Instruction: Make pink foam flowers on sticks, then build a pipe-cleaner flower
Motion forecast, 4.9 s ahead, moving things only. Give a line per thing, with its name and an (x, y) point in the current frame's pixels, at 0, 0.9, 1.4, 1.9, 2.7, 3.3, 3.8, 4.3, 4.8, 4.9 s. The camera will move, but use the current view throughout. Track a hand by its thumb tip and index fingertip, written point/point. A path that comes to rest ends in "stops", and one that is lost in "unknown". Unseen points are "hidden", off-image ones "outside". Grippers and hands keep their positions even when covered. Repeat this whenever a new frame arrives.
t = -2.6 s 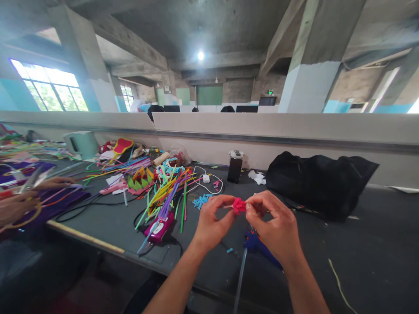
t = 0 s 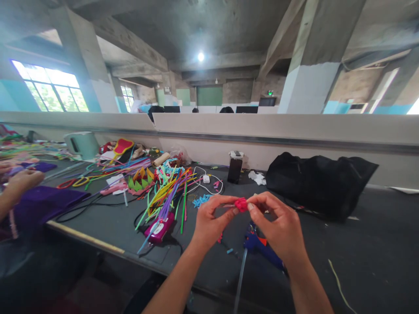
left hand: (240, 210)/(239, 202) (239, 210)/(241, 206) (236, 208)/(230, 199) (237, 207)/(233, 195) (239, 208)/(239, 196) (241, 210)/(239, 199) (242, 213)/(242, 206) (236, 206)/(236, 201) (236, 209)/(239, 206) (235, 208)/(238, 206)
right hand: (252, 205)/(249, 208) (253, 208)/(250, 213) (254, 205)/(251, 201) (246, 206)/(242, 198) (250, 205)/(243, 198) (254, 207)/(250, 208) (255, 210)/(253, 217) (247, 212)/(248, 196) (241, 216)/(242, 200) (240, 216)/(242, 200)

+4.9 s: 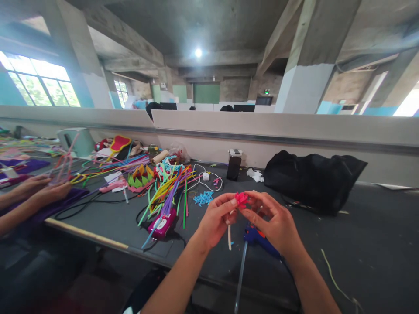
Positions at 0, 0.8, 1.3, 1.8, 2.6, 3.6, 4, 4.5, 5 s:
pink foam flower on cream stick: (242, 199) (243, 196) (238, 192) (239, 197) (234, 196) (296, 217) stops
pink foam flower on pale pink stick: hidden hidden hidden (284, 216) (284, 216) (284, 216) (278, 198) (247, 192) (223, 183)
left hand: (238, 202)/(241, 200) (242, 201)/(244, 201) (237, 197)/(238, 194) (243, 205)/(240, 198) (244, 202)/(244, 190) (260, 216)/(258, 208) (261, 217)/(260, 211) (246, 201)/(251, 200) (230, 194)/(231, 196)
right hand: (243, 210)/(244, 195) (249, 202)/(246, 205) (251, 199)/(248, 195) (241, 230)/(238, 231) (247, 231)/(248, 238) (285, 227)/(288, 234) (276, 217)/(277, 224) (246, 222)/(247, 231) (257, 192)/(256, 189)

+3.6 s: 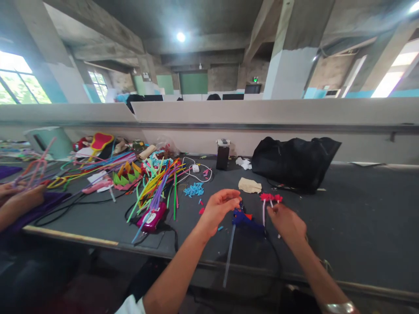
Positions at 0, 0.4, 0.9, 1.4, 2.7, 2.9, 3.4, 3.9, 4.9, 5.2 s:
pink foam flower on pale pink stick: (264, 198) (258, 182) (217, 178) (192, 171) (203, 170) (203, 171) (197, 168) (200, 170) stops
left hand: (242, 201)/(241, 194) (243, 201)/(243, 197) (227, 188)/(232, 187) (212, 183)/(214, 185) (216, 184)/(219, 186) (215, 185)/(218, 186) (213, 184)/(216, 185) stops
right hand: (269, 208)/(272, 215) (261, 201)/(261, 207) (230, 208)/(231, 216) (236, 178)/(236, 176) (223, 179)/(222, 186) (222, 179)/(221, 185) (221, 181)/(217, 181) (222, 182)/(220, 184) stops

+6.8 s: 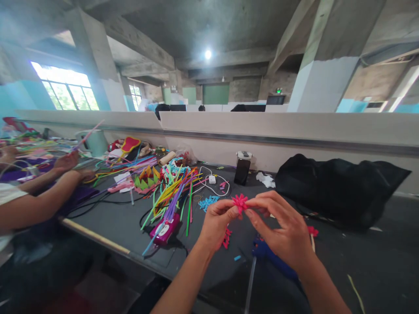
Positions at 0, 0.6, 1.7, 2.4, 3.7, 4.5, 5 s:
pink foam flower on pale pink stick: (240, 204) (244, 208) (242, 206) (244, 209) (247, 213) (247, 215) (244, 208)
left hand: (241, 210)/(240, 207) (245, 213)/(243, 210) (243, 212)/(243, 208) (243, 214)/(245, 211) (245, 218)/(246, 215) (246, 218)/(244, 214) (243, 213)/(241, 208)
right hand: (251, 210)/(246, 208) (255, 209)/(253, 215) (253, 209)/(250, 211) (254, 210)/(251, 211) (256, 213)/(253, 216) (258, 215)/(258, 223) (258, 215)/(252, 212)

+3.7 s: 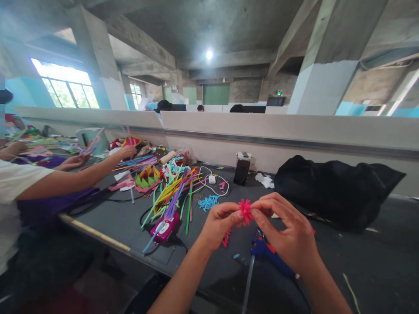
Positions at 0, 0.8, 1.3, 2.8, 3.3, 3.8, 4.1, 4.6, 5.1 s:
pink foam flower on pale pink stick: (246, 211) (247, 213) (244, 207) (244, 209) (239, 208) (240, 214) stops
left hand: (244, 216)/(245, 214) (246, 217)/(244, 212) (242, 212)/(240, 207) (243, 217)/(241, 211) (236, 214)/(235, 208) (237, 219)/(238, 213) (237, 221)/(237, 216) stops
right hand: (255, 211)/(252, 214) (257, 214)/(257, 221) (257, 214)/(252, 211) (252, 214)/(250, 218) (252, 218)/(248, 210) (251, 220)/(246, 219) (251, 221)/(247, 224) (260, 220)/(256, 218) (245, 223)/(243, 211)

